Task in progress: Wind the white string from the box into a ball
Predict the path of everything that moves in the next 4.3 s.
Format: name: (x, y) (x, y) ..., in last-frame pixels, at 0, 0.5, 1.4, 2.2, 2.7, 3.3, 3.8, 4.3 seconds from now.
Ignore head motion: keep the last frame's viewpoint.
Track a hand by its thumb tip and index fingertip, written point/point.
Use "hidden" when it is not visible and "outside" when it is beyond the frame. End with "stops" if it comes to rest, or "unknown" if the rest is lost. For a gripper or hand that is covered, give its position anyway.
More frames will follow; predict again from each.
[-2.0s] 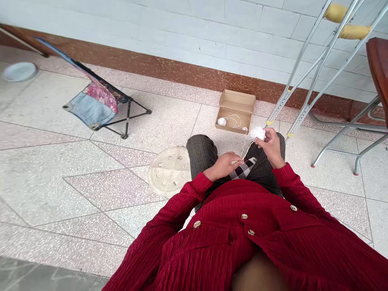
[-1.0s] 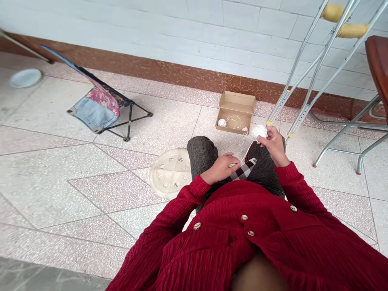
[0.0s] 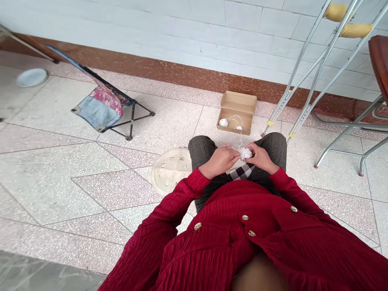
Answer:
large white string ball: (246, 154) (243, 150) (259, 134) (257, 140) (241, 163) (259, 130) (242, 160) (256, 135)
left hand: (239, 157)/(237, 161) (237, 143)/(236, 151) (241, 160)/(237, 166) (238, 149)/(234, 157) (240, 154)/(238, 158) (242, 159)/(238, 165) (239, 150)/(238, 156) (243, 158)/(239, 164)
right hand: (245, 160)/(245, 150) (244, 158)/(243, 146) (255, 140)/(259, 131) (258, 145)/(256, 137) (244, 168)/(239, 159) (256, 136)/(263, 130) (246, 169)/(243, 156) (253, 139)/(260, 135)

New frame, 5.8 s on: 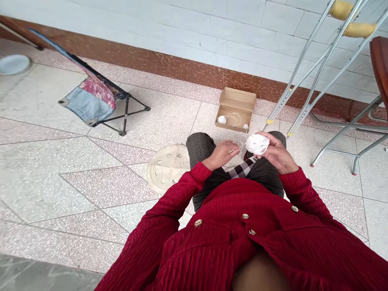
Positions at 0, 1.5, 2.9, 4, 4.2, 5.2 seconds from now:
large white string ball: (257, 144) (256, 130) (255, 136) (247, 140) (240, 153) (250, 140)
left hand: (241, 150)/(239, 156) (257, 134)/(258, 132) (256, 143)/(254, 149) (239, 147)/(237, 152) (237, 141)/(236, 147) (239, 150)/(237, 155)
right hand: (260, 150)/(257, 135) (258, 136)/(257, 122) (256, 143)/(256, 127) (247, 145)/(245, 135) (245, 157)/(240, 146) (248, 146)/(247, 136)

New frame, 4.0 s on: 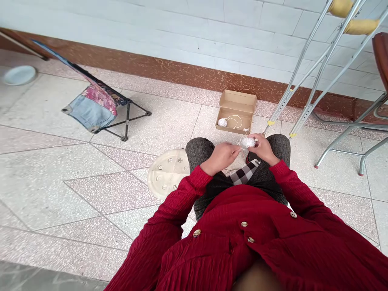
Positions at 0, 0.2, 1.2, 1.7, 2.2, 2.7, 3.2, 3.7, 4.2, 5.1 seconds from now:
large white string ball: (248, 142) (241, 157) (251, 143) (259, 156) (288, 125) (273, 125) (257, 129) (253, 138) (250, 154) (245, 165)
left hand: (240, 150)/(238, 156) (238, 145)/(237, 151) (240, 154)/(238, 159) (246, 152)/(241, 161) (233, 158)/(231, 163) (218, 119)/(221, 117) (250, 140)/(250, 147) (241, 154)/(242, 158) (243, 152)/(242, 160) (241, 153)/(237, 160)
right hand: (248, 148)/(246, 138) (246, 161)/(241, 149) (250, 149)/(248, 139) (263, 161)/(252, 143) (290, 130)/(289, 122) (276, 130)/(273, 123) (259, 134)/(258, 125) (252, 144)/(253, 133) (253, 161)/(251, 147) (250, 171)/(244, 158)

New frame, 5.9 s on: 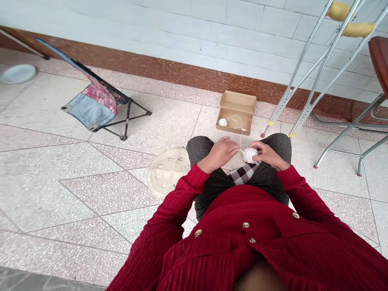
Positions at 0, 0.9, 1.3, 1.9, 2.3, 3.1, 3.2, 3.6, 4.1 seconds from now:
large white string ball: (250, 155) (246, 165) (260, 133) (257, 142) (246, 154) (253, 141) (248, 150) (244, 158) (250, 143)
left hand: (240, 150)/(240, 154) (242, 152)/(239, 158) (247, 163)/(241, 172) (244, 156)/(240, 165) (241, 156)/(237, 163) (244, 165)/(236, 173) (241, 158)/(236, 166) (238, 149)/(235, 157) (243, 161)/(238, 168)
right hand: (253, 158)/(250, 149) (249, 171)/(244, 159) (260, 138)/(263, 130) (260, 146)/(257, 140) (247, 160)/(248, 151) (251, 148)/(254, 137) (246, 157)/(247, 146) (248, 165)/(244, 151) (248, 151)/(251, 139)

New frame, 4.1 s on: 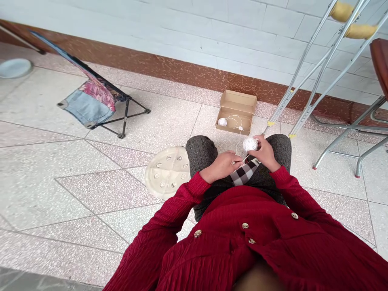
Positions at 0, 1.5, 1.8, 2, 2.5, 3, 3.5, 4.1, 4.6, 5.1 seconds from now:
large white string ball: (250, 144) (257, 93) (252, 91) (246, 122) (250, 127) (251, 126) (249, 121) (247, 122) (248, 123) (252, 114)
small white string clump: (241, 128) hidden (241, 146) (236, 134) (240, 141) (243, 146) (244, 150) (245, 155) (241, 155) (238, 154)
left hand: (243, 162)/(238, 169) (243, 111)/(236, 123) (246, 120)/(240, 133) (240, 127)/(235, 135) (249, 114)/(244, 123) (249, 113)/(247, 121) (247, 112)/(251, 113) (246, 116)/(250, 115) (243, 117)/(247, 118) (243, 126)/(242, 133)
right hand: (249, 152)/(251, 140) (251, 108)/(262, 84) (248, 105)/(255, 84) (245, 131)/(245, 116) (254, 131)/(247, 123) (256, 129)/(248, 120) (255, 125)/(247, 116) (252, 125)/(245, 117) (251, 125)/(245, 117) (253, 118)/(254, 111)

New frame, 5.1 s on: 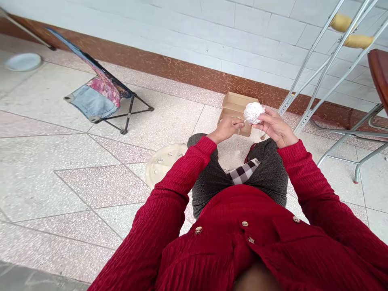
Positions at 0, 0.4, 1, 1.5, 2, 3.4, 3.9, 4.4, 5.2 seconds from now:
large white string ball: (254, 112) (254, 115) (248, 134) (256, 115) (258, 108) (258, 104) (252, 133) (261, 115) (260, 117)
small white string clump: (238, 152) (237, 152) (236, 138) (233, 143) (238, 145) hidden (237, 156) stops
left hand: (244, 125)/(243, 131) (245, 135)/(241, 141) (245, 124)/(244, 128) (246, 130)/(245, 136) (248, 136)/(246, 140) (251, 143)/(247, 153) (246, 122)/(244, 129) (254, 144)/(247, 152) (248, 145)/(242, 154)
right hand: (255, 116)/(256, 110) (253, 117)/(256, 107) (253, 135)/(247, 129) (259, 114)/(256, 112) (256, 112)/(263, 101) (254, 111)/(261, 99) (256, 136)/(250, 129) (257, 121)/(268, 112) (258, 120)/(261, 113)

